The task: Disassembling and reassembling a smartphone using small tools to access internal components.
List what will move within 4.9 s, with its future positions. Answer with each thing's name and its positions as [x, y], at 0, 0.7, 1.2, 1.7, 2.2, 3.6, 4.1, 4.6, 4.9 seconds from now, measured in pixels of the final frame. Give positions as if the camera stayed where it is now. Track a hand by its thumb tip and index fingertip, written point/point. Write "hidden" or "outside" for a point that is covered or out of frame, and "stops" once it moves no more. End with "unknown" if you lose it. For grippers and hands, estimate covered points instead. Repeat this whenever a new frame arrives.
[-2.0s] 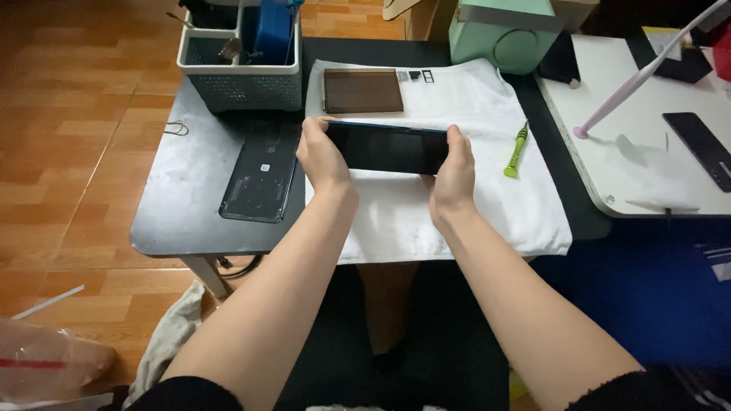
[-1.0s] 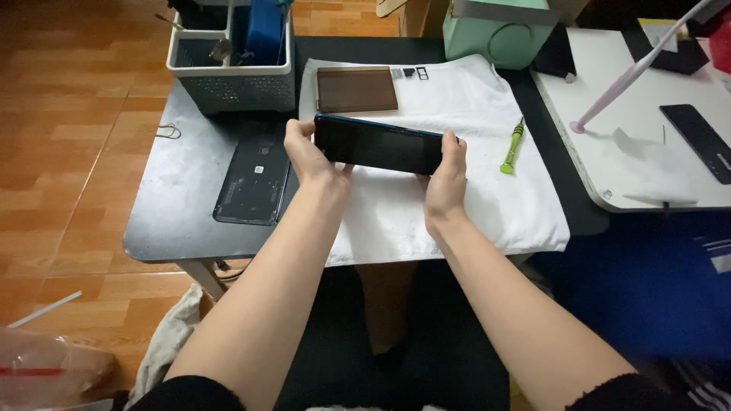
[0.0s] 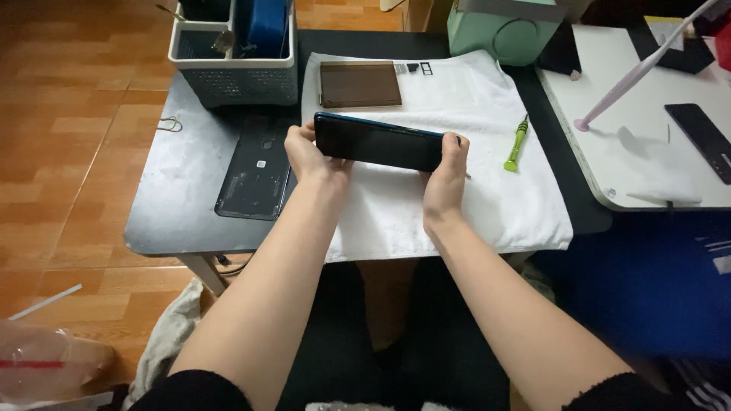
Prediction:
left hand: [316, 133]/[313, 122] [316, 129]/[317, 122] [310, 131]/[312, 137] [308, 128]/[311, 139] [304, 137]/[312, 145] [303, 127]/[311, 140] [311, 108]/[318, 126] [316, 113]/[317, 132] [313, 117]/[317, 132]
right hand: [456, 136]/[441, 143] [454, 132]/[435, 136] [453, 134]/[434, 136] [449, 139]/[435, 137] [448, 143]/[434, 140] [442, 148]/[428, 150] [446, 145]/[430, 143] [447, 135]/[422, 142] [448, 134]/[427, 146]

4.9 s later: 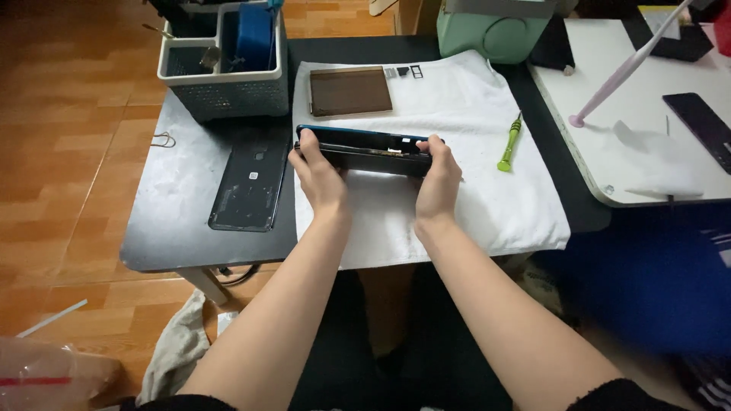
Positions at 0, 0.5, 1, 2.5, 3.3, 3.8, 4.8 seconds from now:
smartphone body with screen, battery and circuit board: [369, 161] [368, 162] [368, 164] [349, 187] [342, 189] [345, 192] [349, 190]
black and blue phone midframe with silver plate: [370, 138] [370, 139] [371, 141] [353, 165] [347, 163] [356, 147] [404, 111]
left hand: [300, 128]/[307, 142] [305, 132]/[311, 149] [308, 134]/[313, 149] [336, 150]/[311, 149] [342, 154]/[319, 150] [344, 147]/[324, 153] [340, 148]/[327, 146]
right hand: [438, 138]/[419, 151] [441, 135]/[421, 146] [441, 135]/[421, 147] [401, 186]/[387, 165] [405, 192]/[400, 183] [405, 177]/[408, 183] [422, 145]/[430, 139]

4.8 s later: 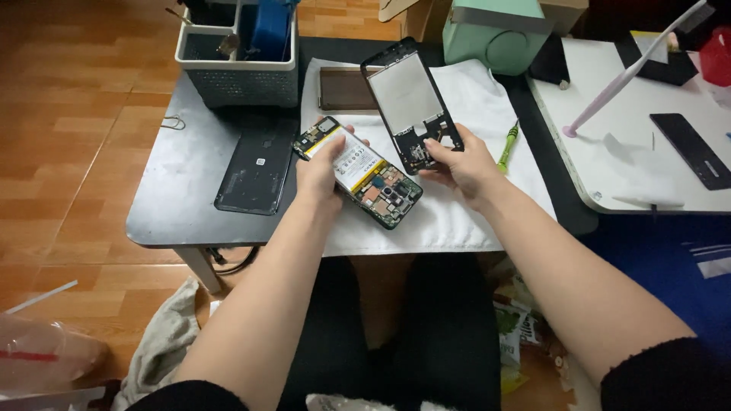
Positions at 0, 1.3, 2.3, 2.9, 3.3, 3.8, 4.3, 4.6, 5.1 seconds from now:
smartphone body with screen, battery and circuit board: [358, 171] [181, 168] [180, 180] stops
black and blue phone midframe with silver plate: [411, 106] [382, 158] [374, 175] [373, 177] [373, 177] [373, 177] [369, 178] [368, 176] [372, 173]
thin metal pry tool: hidden hidden hidden [452, 170] [444, 169] [437, 153] hidden hidden hidden
left hand: [348, 137]/[334, 136] [215, 144]/[182, 130] [228, 133]/[195, 116] [280, 158]/[271, 135] [297, 164]/[285, 145] [162, 188]/[161, 161] [147, 211]/[164, 195] [153, 208]/[165, 192] [214, 207]/[120, 151]
right hand: [426, 140]/[433, 136] [435, 159]/[432, 145] [428, 160]/[421, 146] [462, 194]/[469, 184] [452, 177]/[456, 175] [447, 164]/[438, 165] [395, 210]/[423, 175] [398, 202]/[420, 163] [402, 187]/[429, 162]

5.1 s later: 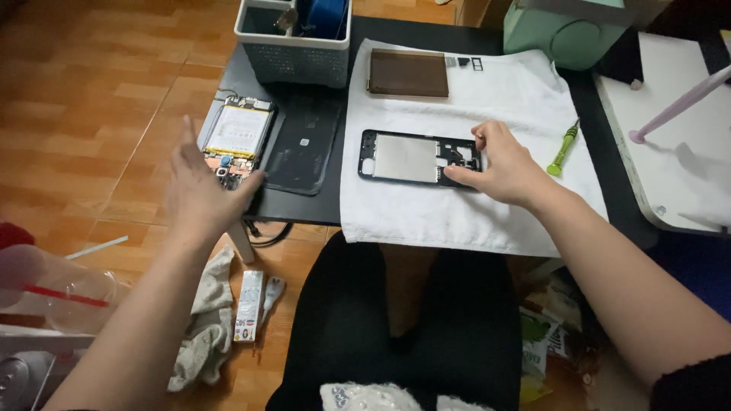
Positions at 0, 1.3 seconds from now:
left hand: [262, 177]/[183, 114] [270, 169]/[197, 131]

